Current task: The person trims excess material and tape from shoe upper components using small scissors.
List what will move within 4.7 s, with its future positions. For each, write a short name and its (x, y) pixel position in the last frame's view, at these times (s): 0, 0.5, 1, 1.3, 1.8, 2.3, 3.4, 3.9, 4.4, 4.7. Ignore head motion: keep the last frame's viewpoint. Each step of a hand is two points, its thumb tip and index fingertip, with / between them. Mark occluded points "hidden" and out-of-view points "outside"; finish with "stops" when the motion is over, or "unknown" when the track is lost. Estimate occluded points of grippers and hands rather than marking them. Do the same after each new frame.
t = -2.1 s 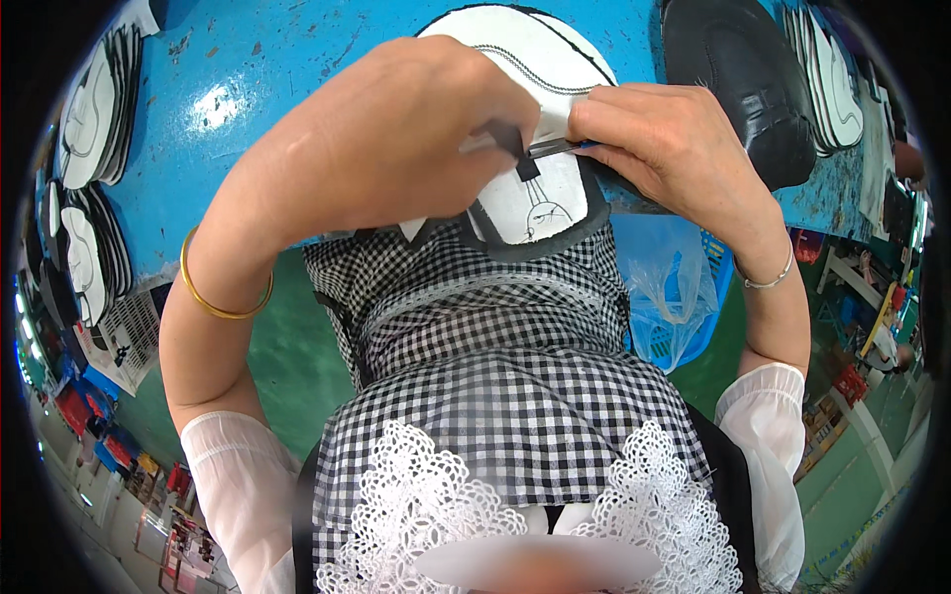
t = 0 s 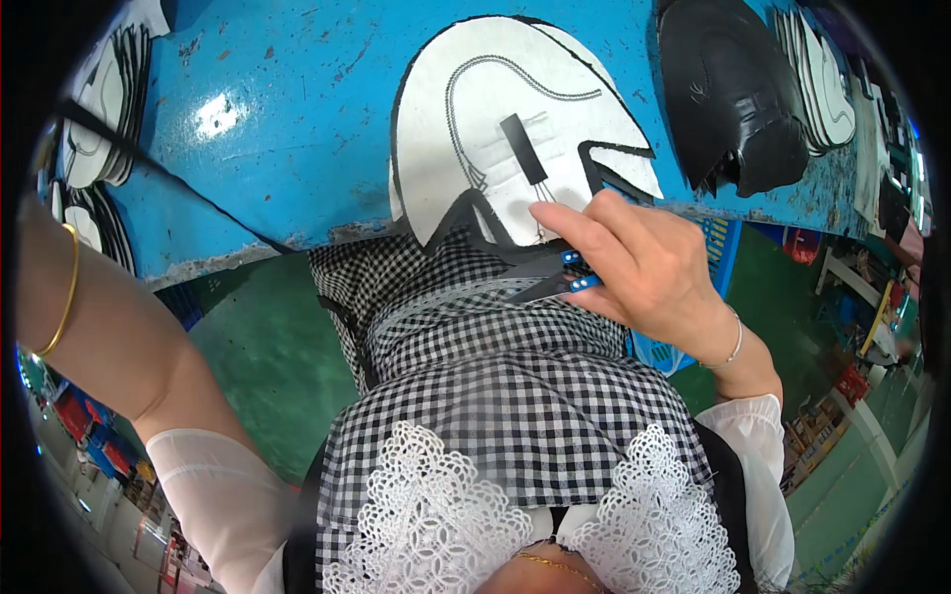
small blue scissors: (562, 278) (681, 141) (596, 148) (614, 150) (825, 186) (533, 273) (562, 172) (533, 130) (529, 110) (537, 94)
long black tape strip: (156, 171) (257, 99) (324, 188) (308, 240) (433, 227) (371, 160) (499, 137) (480, 102) (472, 100) (469, 99)
white-lined black shoe upper: (513, 134) (521, 100) (503, 127) (494, 124) (727, 95) stops
white-lined black shoe upper: hidden (508, 233) (508, 233) (508, 233) (508, 233) (515, 128) (522, 148) (504, 147) stops
right hand: (565, 279)/(552, 223) (619, 145)/(616, 153) (569, 185)/(574, 176) (576, 178)/(574, 168) (813, 156)/(809, 140) (549, 237)/(524, 224) (589, 171)/(587, 150) (560, 143)/(552, 120) (556, 122)/(547, 95) (537, 115)/(545, 79)

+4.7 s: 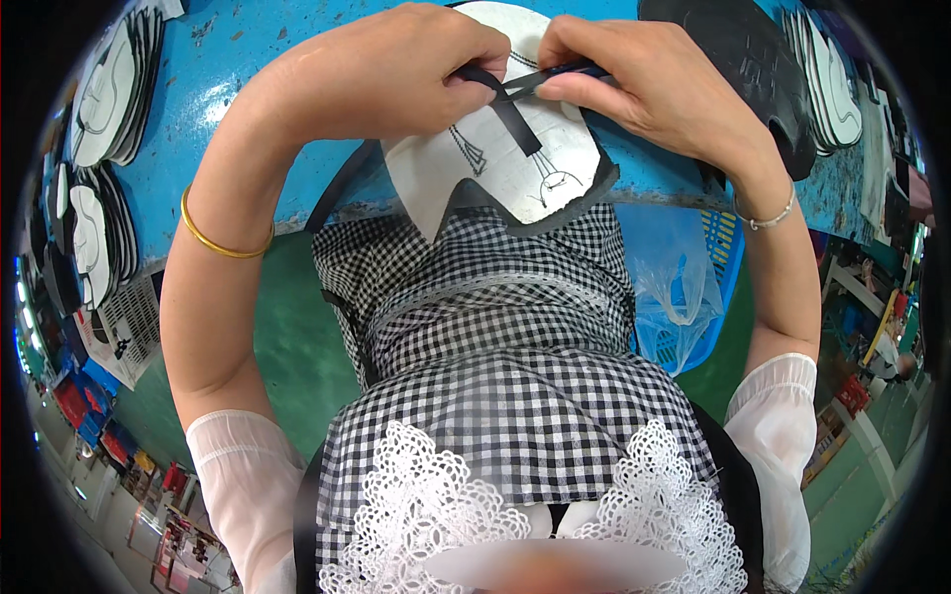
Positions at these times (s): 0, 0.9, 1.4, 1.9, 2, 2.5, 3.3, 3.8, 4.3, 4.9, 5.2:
small blue scissors: (547, 76) (523, 102) (468, 174) (700, 59) (727, 65) (826, 104) (813, 129) (822, 128) (787, 55) (707, 21) (707, 21)
long black tape strip: (478, 79) (461, 88) (305, 160) (302, 147) (295, 152) hidden hidden hidden hidden hidden hidden
white-lined black shoe upper: (508, 126) (489, 137) (472, 124) (609, 49) (717, 62) (766, 66) hidden hidden hidden hidden hidden
stack of white-lined shoe uppers: hidden hidden hidden hidden hidden hidden (785, 76) (783, 84) (549, 93) (496, 24) (560, 168)
left hand: (484, 96)/(470, 84) (468, 110)/(466, 95) (388, 2)/(400, 4) outside (413, 9)/(406, 16) (687, 376)/(698, 362) (774, 21)/outside (750, 54)/(724, 11) (458, 87)/(479, 49) (389, 136)/(384, 60) (354, 321)/(388, 83)
right hand: (546, 95)/(554, 62) (511, 128)/(537, 91) (509, 189)/(495, 147) (646, 58)/(624, 47) (799, 84)/(771, 43) (822, 101)/(805, 84) (825, 110)/(822, 99) (841, 113)/(833, 103) (806, 85)/(829, 57) (709, 147)/(634, 27) (742, 242)/(640, 109)

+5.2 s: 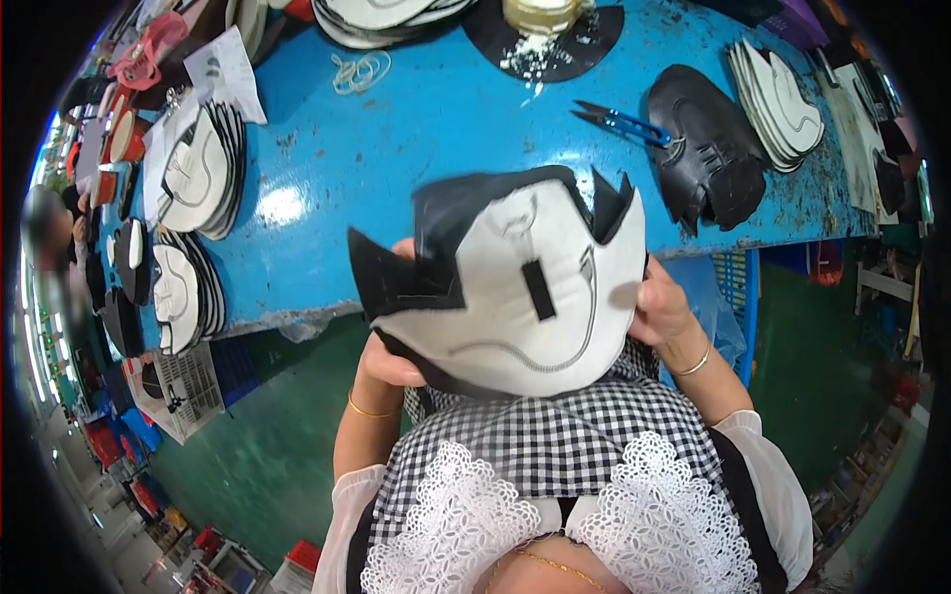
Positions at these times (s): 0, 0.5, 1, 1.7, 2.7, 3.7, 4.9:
small blue scissors: (624, 125) (624, 125) (624, 125) (624, 125) (466, 153) (444, 160) (444, 160)
stack of white-lined shoe uppers: (520, 285) (514, 241) (522, 289) (521, 280) (289, 236) stops
stack of black shoe uppers: (706, 148) (706, 148) (706, 148) (706, 148) (706, 148) (645, 220) (574, 268)
left hand: (420, 379)/(419, 233) (491, 330)/(478, 265) (469, 346)/(455, 242) (477, 339)/(454, 247) (270, 268)/(242, 233) (621, 198)/(595, 141) (431, 334)/(491, 264)
right hand: (638, 298)/(573, 228) (627, 269)/(595, 208) (642, 232)/(608, 208) (632, 266)/(598, 201) (482, 154)/(466, 125) (674, 90)/(658, 86) (679, 246)/(641, 205)

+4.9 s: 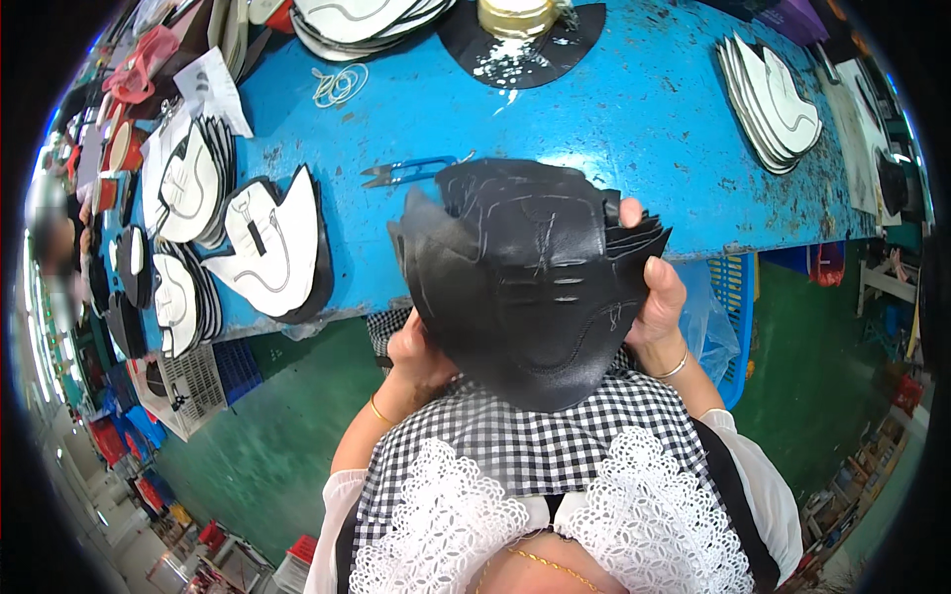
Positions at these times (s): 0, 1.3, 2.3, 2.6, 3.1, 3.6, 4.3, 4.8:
small blue scissors: (410, 171) (410, 171) (394, 177) (447, 178) (650, 157) stops
stack of white-lined shoe uppers: (270, 245) (270, 245) (270, 245) (270, 245) (270, 245) (270, 245) (255, 253) (403, 335)
stack of black shoe uppers: (532, 279) (523, 304) (416, 332) (408, 324) (448, 216) (402, 225) (393, 219) (393, 219)
left hand: (400, 342)/(462, 272) (442, 353)/(463, 274) (384, 376)/(365, 334) (388, 359)/(366, 318) (427, 233)/(414, 177) (220, 313)/(208, 295) (246, 291)/(236, 265) (364, 398)/(356, 296)
right hand: (647, 255)/(611, 211) (632, 269)/(603, 209) (436, 189)/(429, 171) (511, 178)/(502, 168) (633, 202)/(624, 184) (436, 288)/(399, 264) (325, 297)/(323, 212) (481, 314)/(450, 235)

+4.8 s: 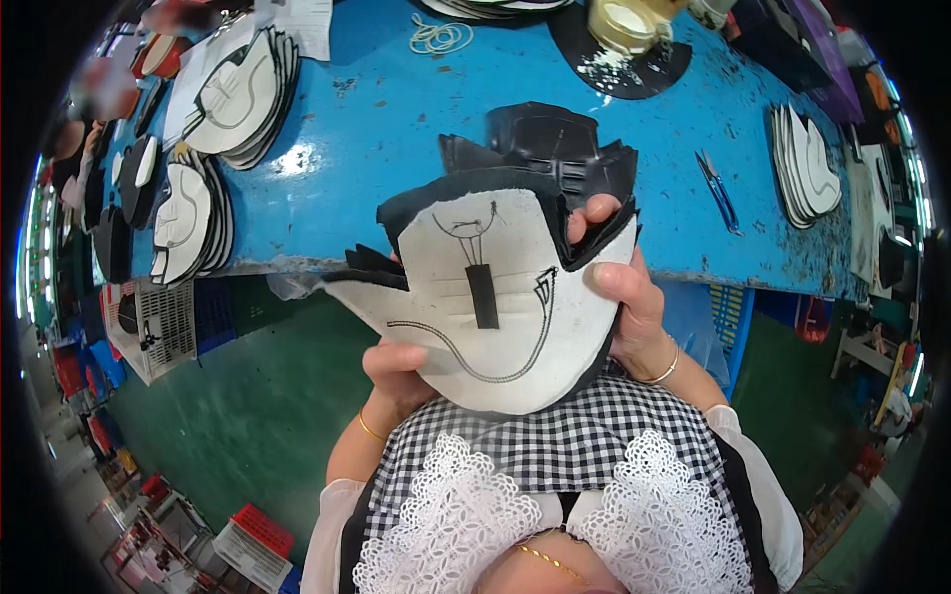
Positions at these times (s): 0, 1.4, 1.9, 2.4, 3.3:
stack of white-lined shoe uppers: (483, 290) (543, 189) (544, 186) (549, 180) (561, 165)
white rubber bands: (440, 37) (440, 43) (389, 38) (390, 43) (499, 122)
left hand: (423, 351)/(425, 244) (441, 63)/(442, 53) (368, 7)/(372, 9) (377, 49)/(376, 40) (477, 78)/(454, 57)
right hand: (593, 275)/(566, 199) (527, 235)/(525, 142) (524, 234)/(522, 140) unknown

